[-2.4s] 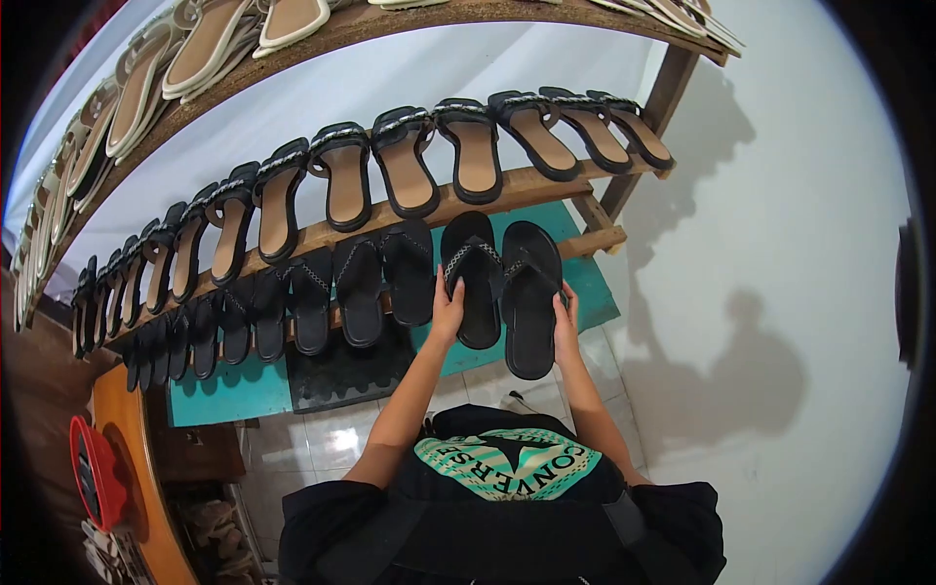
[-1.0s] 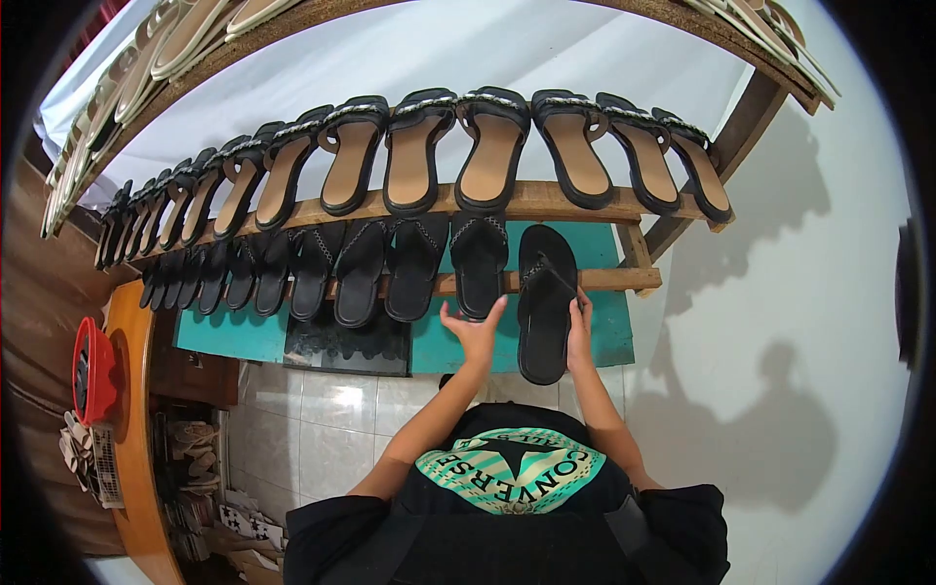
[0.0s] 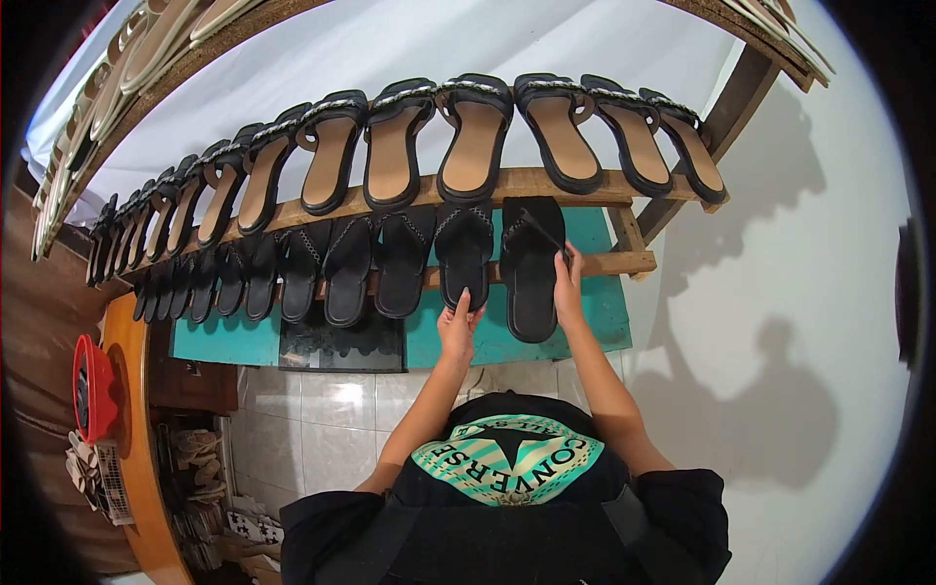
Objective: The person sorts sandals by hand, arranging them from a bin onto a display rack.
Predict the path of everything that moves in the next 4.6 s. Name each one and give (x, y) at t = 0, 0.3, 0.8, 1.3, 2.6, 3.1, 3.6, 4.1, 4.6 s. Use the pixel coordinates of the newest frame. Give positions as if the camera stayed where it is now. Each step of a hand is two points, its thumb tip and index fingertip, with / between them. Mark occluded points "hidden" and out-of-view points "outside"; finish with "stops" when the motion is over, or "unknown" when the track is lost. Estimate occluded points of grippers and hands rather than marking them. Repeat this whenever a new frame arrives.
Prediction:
black flip-flop with braided strap: (532, 268) (525, 256) (521, 253) (522, 252) (524, 252) (524, 252) (527, 254) (528, 254) (518, 245)
left hand: (466, 292)/(468, 303) (466, 293)/(468, 302) (465, 292)/(468, 302) (465, 292)/(469, 301) (474, 219)/(475, 214) (486, 224)/(475, 210) (483, 227)/(476, 213) (484, 222)/(486, 220) (463, 245)/(463, 233)
right hand: (560, 254)/(564, 241) (549, 230)/(554, 223) (547, 224)/(553, 220) (547, 220)/(553, 219) (489, 230)/(506, 214) (500, 223)/(503, 219) (504, 221)/(508, 215) (500, 219)/(504, 215) (515, 248)/(510, 238)

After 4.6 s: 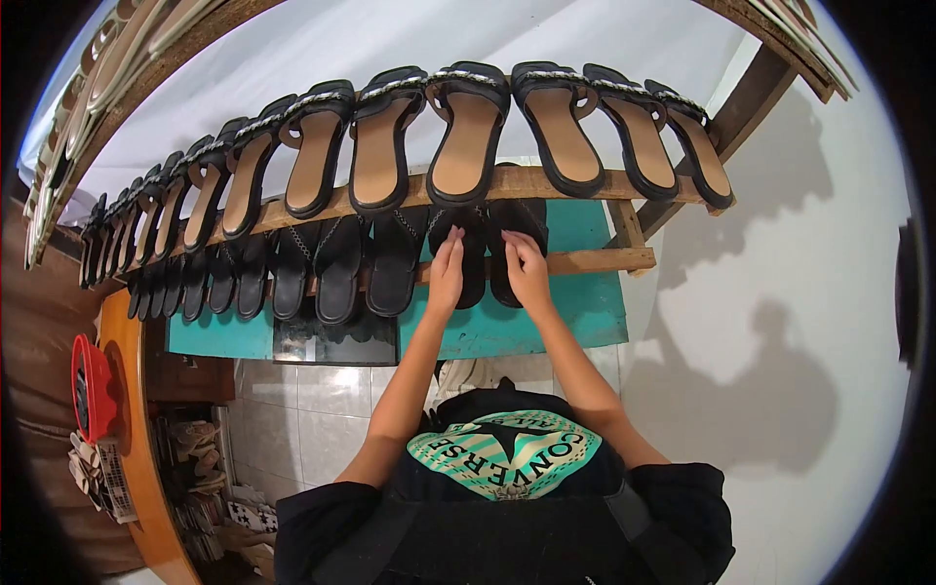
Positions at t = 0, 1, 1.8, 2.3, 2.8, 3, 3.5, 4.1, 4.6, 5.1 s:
black flip-flop with zigzag-patterned strap: hidden hidden (81, 411) (81, 411) (81, 411) (81, 411) (81, 411) (83, 408) (62, 398) (62, 387)
left hand: (455, 242)/(457, 229) (233, 464)/(214, 455) (165, 513)/(158, 512) (133, 472)/(128, 470) (107, 455)/(103, 451) (97, 449)/(93, 445) (91, 437)/(87, 434) unknown
right hand: (510, 246)/(505, 235) (240, 444)/(230, 441) (155, 476)/(150, 477) (121, 451)/(118, 451) (94, 434)/(93, 436) (87, 432)/(85, 433) (82, 423)/(76, 422) (80, 397)/(80, 403) (60, 391)/(57, 389) (53, 384)/(54, 378)

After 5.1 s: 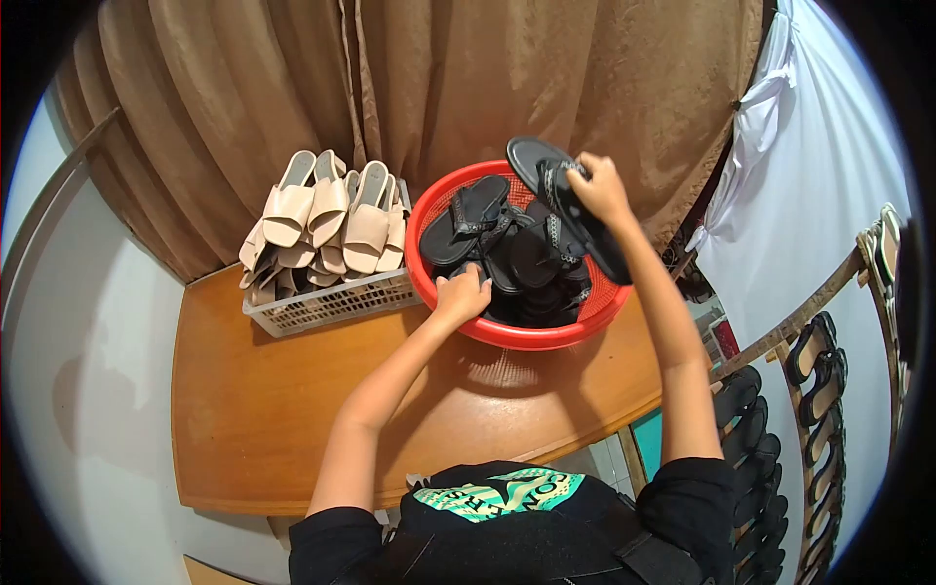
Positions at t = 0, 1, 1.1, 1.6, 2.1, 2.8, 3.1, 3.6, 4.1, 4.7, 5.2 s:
black flip-flop with zigzag-patterned strap: (567, 208) (552, 254) (555, 253) (591, 234) (584, 245) (555, 333) (556, 333) (556, 342) (604, 417) (669, 562) outside
black flip-flop with zigzag-patterned strap: hidden (500, 246) (502, 244) (510, 239) (462, 251) (475, 321) (471, 324) (465, 339) (541, 387) (645, 532) outside
left hand: (491, 284)/(473, 271) (511, 252)/(498, 277) (510, 250)/(502, 272) (507, 254)/(488, 263) (450, 299)/(450, 295) (456, 329)/(438, 319) (438, 317)/(443, 337) (433, 341)/(436, 357) (510, 389)/(503, 396) (627, 525)/(614, 528) outside
right hand: (572, 175)/(578, 173) (562, 259)/(558, 265) (569, 257)/(563, 266) (602, 246)/(593, 251) (603, 267)/(590, 264) (578, 347)/(580, 343) (592, 342)/(579, 340) (596, 359)/(578, 353) (630, 445)/(624, 433) outside/(663, 584) outside

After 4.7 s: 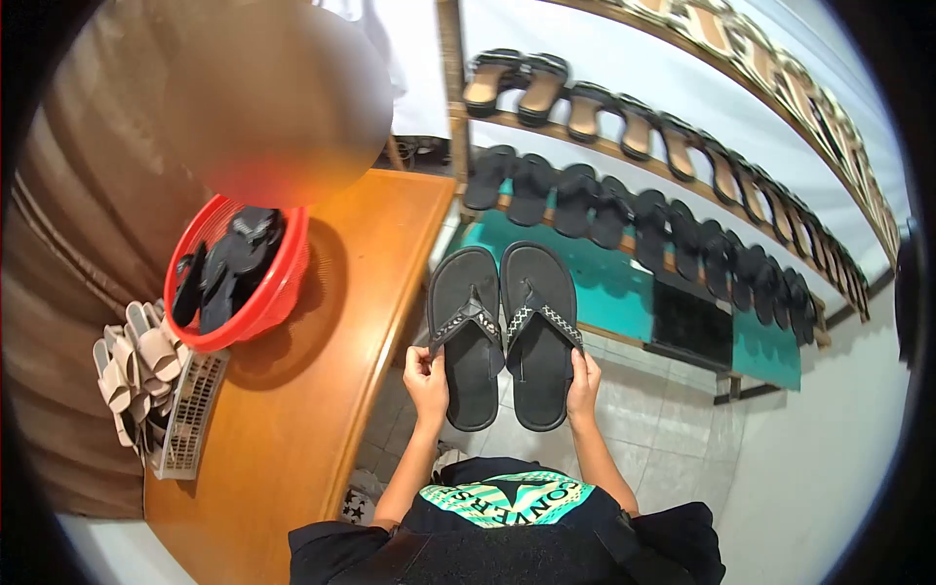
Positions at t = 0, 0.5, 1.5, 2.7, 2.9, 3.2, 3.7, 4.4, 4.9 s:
black flip-flop with zigzag-patterned strap: (540, 335) (709, 407) (812, 387) (838, 348) stops
black flip-flop with zigzag-patterned strap: (467, 336) (668, 384) (794, 360) (820, 341) (822, 336) (824, 336) (818, 333) (833, 331) (822, 332)
left hand: (438, 347)/(432, 360) (658, 384)/(646, 392) (797, 349)/(789, 350) (822, 331)/(817, 337) (825, 326)/(821, 333) (829, 324)/(824, 330) (822, 319)/(820, 315) (836, 350)/(837, 331) (824, 350)/(818, 357)
right hand: (577, 350)/(564, 354) (724, 428)/(712, 427) (817, 402)/(809, 402) (846, 349)/(840, 352) (843, 341)/(837, 348) (844, 342)/(838, 348) (843, 338)/(837, 343) (845, 347)/(844, 346) (841, 355)/(835, 360)

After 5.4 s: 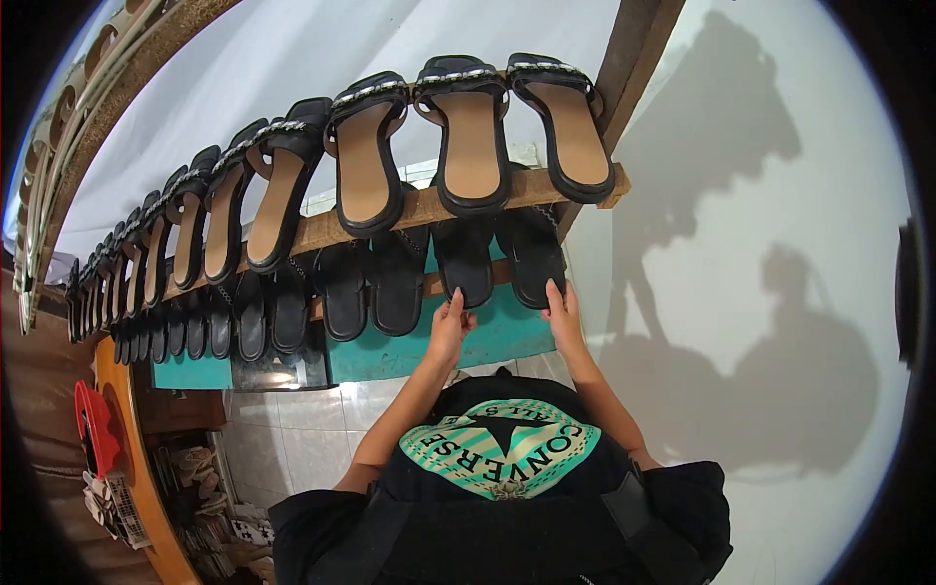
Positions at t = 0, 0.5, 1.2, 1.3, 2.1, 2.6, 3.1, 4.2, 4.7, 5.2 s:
black flip-flop with zigzag-patterned strap: (532, 252) (532, 250) (526, 250) (526, 250) (513, 238) (513, 238) (513, 238) hidden hidden hidden
left hand: (457, 291)/(468, 303) (466, 288)/(478, 303) (461, 289)/(476, 299) (461, 288)/(477, 298) (462, 304)/(466, 303) (367, 384)/(369, 372) (288, 504)/(284, 493) (186, 538)/(186, 532) (153, 519)/(154, 514) (129, 507)/(129, 502)
right hand: (551, 280)/(547, 285) (550, 278)/(546, 283) (541, 278)/(537, 279) (540, 276)/(537, 278) (538, 299)/(514, 313) (391, 380)/(389, 375) (292, 495)/(293, 492) (169, 511)/(171, 511) (137, 491)/(138, 490) (119, 480)/(119, 479)

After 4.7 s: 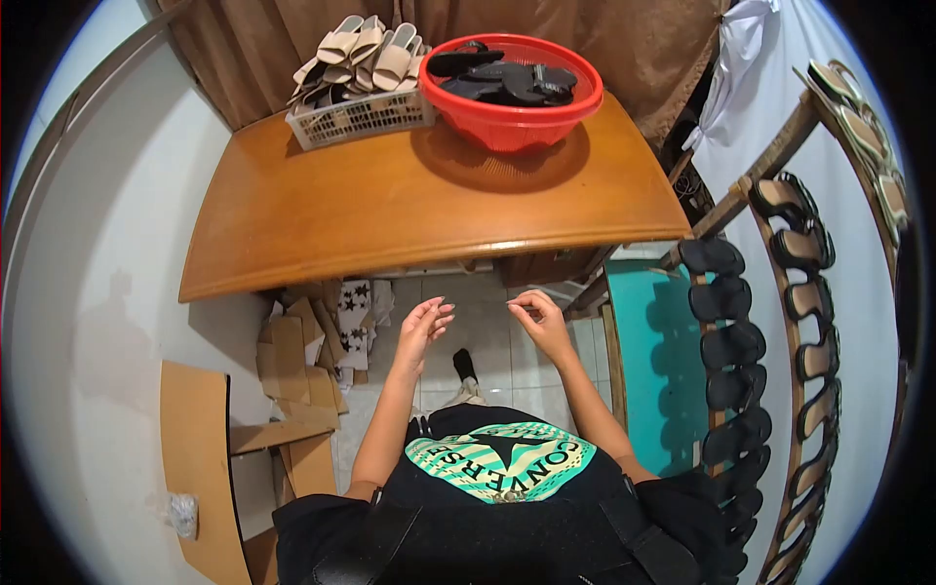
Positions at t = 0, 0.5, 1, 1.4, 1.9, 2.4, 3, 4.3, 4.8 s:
black flip-flop with patterned strap: (486, 80) (486, 80) (486, 80) (486, 80) (481, 79) (492, 90) (487, 78) (485, 57) (537, 81)
black flip-flop with patterned strap: (538, 83) (538, 83) (538, 83) (538, 83) (538, 83) (538, 83) (533, 91) (543, 57) (599, 90)
left hand: (435, 306)/(442, 300) (432, 184)/(440, 184) (468, 97)/(455, 79) (488, 106)/(473, 61) (488, 98)/(457, 75) (483, 75)/(472, 86) (476, 66)/(467, 73) (464, 51)/(466, 61) (506, 65)/(515, 77)
right hand: (516, 308)/(516, 305) (509, 201)/(508, 199) (528, 119)/(522, 125) (541, 87)/(537, 92) (531, 87)/(533, 91) (544, 50)/(538, 46) (547, 76)/(545, 62) (562, 60)/(551, 62) (617, 103)/(613, 96)

